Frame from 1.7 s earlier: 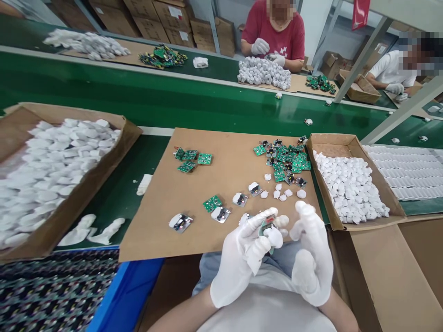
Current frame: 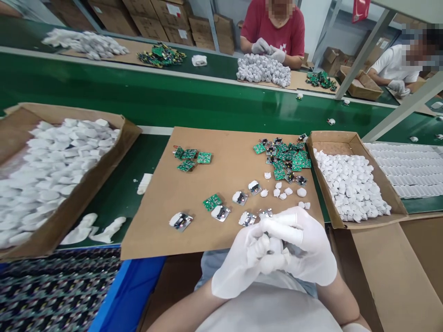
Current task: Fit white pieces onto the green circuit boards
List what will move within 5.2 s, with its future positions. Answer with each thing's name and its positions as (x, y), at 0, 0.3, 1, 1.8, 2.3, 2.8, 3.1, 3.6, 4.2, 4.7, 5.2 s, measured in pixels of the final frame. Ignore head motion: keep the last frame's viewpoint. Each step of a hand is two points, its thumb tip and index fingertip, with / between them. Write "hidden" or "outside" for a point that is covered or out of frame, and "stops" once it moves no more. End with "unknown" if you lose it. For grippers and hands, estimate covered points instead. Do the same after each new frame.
green circuit board: (274, 245) (270, 244) (257, 243) (212, 185) stops
green circuit board: (186, 166) (186, 166) (186, 166) (181, 158) (223, 197) (235, 203) (234, 206) (240, 214) (246, 217) (258, 223) (258, 226)
small white piece: (307, 206) (307, 206) (307, 206) (302, 195) (301, 192) hidden hidden hidden (283, 209) (268, 213) hidden
left hand: (282, 237)/(267, 260) (285, 241)/(261, 260) (270, 226)/(266, 250) (194, 161)/(189, 160) (232, 198)/(226, 191) (236, 202)/(237, 196) (230, 207)/(236, 197) (234, 210)/(245, 201) (248, 221)/(254, 199) (258, 223)/(262, 208) (266, 235)/(263, 217)
right hand: (268, 271)/(252, 224) (270, 267)/(260, 212) (256, 259)/(250, 219) (285, 197)/(280, 185) (303, 200)/(297, 191) (276, 231)/(279, 209) (276, 229)/(278, 209) (278, 234)/(278, 213) (286, 215)/(279, 206) (279, 221)/(273, 213) (268, 235)/(272, 237)

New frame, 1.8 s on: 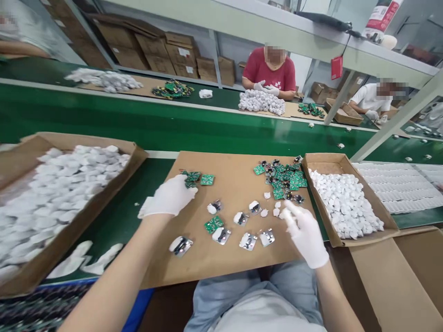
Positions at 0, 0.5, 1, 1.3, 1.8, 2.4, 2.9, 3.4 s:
green circuit board: (189, 183) (230, 219) (241, 224) (241, 227) (249, 233) (255, 235) (266, 241) (269, 241)
small white piece: (301, 215) (299, 211) hidden hidden hidden (284, 227) (273, 231) hidden
left hand: (200, 185)/(194, 184) (237, 220)/(230, 212) (241, 223)/(240, 217) (236, 228)/(240, 218) (240, 231)/(250, 222) (254, 241)/(258, 220) (263, 242)/(265, 228) (271, 253)/(267, 236)
right hand: (285, 216)/(280, 204) (302, 219)/(296, 210) (277, 253)/(279, 229) (277, 251)/(278, 229) (279, 256)/(279, 233) (287, 234)/(280, 226) (283, 239)/(276, 232) (273, 253)/(277, 254)

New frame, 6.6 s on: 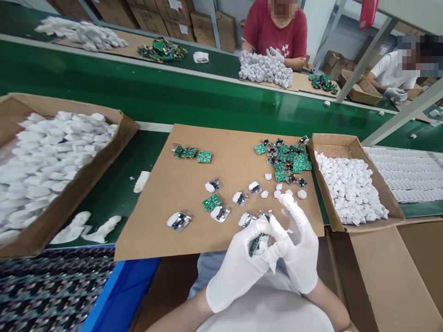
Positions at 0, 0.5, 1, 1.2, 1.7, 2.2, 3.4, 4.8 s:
green circuit board: (258, 245) (230, 273) (276, 314) (259, 256) (272, 287) outside outside (276, 318)
left hand: (293, 244)/(274, 251) (267, 243)/(270, 237) (290, 260)/(286, 259) (283, 246)/(286, 241) (279, 270)/(286, 277) outside outside (273, 304)/(291, 286)
right hand: (273, 225)/(282, 199) (273, 223)/(292, 194) (285, 222)/(289, 199) (286, 224)/(281, 204) (280, 238)/(287, 209) outside outside (282, 313)/(296, 305)

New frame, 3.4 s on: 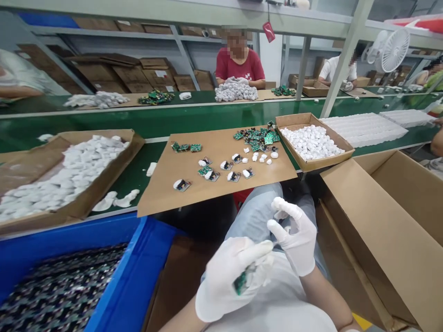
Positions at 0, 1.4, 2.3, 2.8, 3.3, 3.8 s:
green circuit board: (242, 281) (245, 194) (247, 179) (248, 181) (239, 178) (235, 178)
left hand: (263, 254)/(273, 246) (237, 178)/(258, 185) (247, 169)/(253, 183) (248, 170)/(248, 185) (238, 169)/(249, 177) (234, 166)/(243, 180)
right hand: (268, 220)/(274, 202) (250, 195)/(247, 168) (250, 185)/(242, 163) (242, 186)/(238, 165) (234, 180)/(231, 155) (233, 182)/(232, 155)

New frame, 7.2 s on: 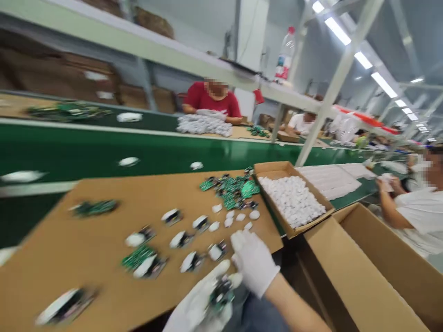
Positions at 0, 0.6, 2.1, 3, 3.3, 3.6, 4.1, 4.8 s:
green circuit board: hidden (228, 282) (224, 286) (227, 292) (225, 297) (227, 294) (230, 300) (231, 297)
right hand: (234, 254)/(233, 242) (256, 259)/(252, 251) (252, 278)/(235, 278) (245, 303)/(238, 263) (233, 302)/(216, 298) (249, 299)/(231, 283) (232, 288)/(231, 299) (248, 288)/(219, 276)

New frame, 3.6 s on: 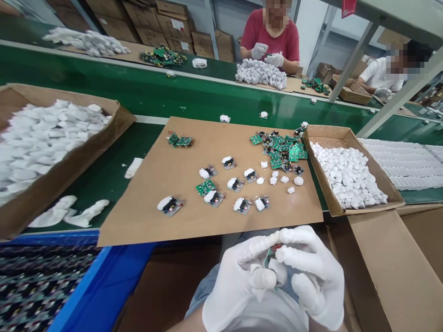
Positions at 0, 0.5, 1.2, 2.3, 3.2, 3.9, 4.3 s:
green circuit board: (271, 258) (273, 263) (274, 261) outside hidden (262, 263) (244, 156)
left hand: (285, 272)/(281, 248) (290, 278)/(266, 272) (273, 253)/(270, 273) outside unknown
right hand: (297, 283)/(281, 259) (278, 258)/(276, 269) (296, 269)/(266, 239) unknown

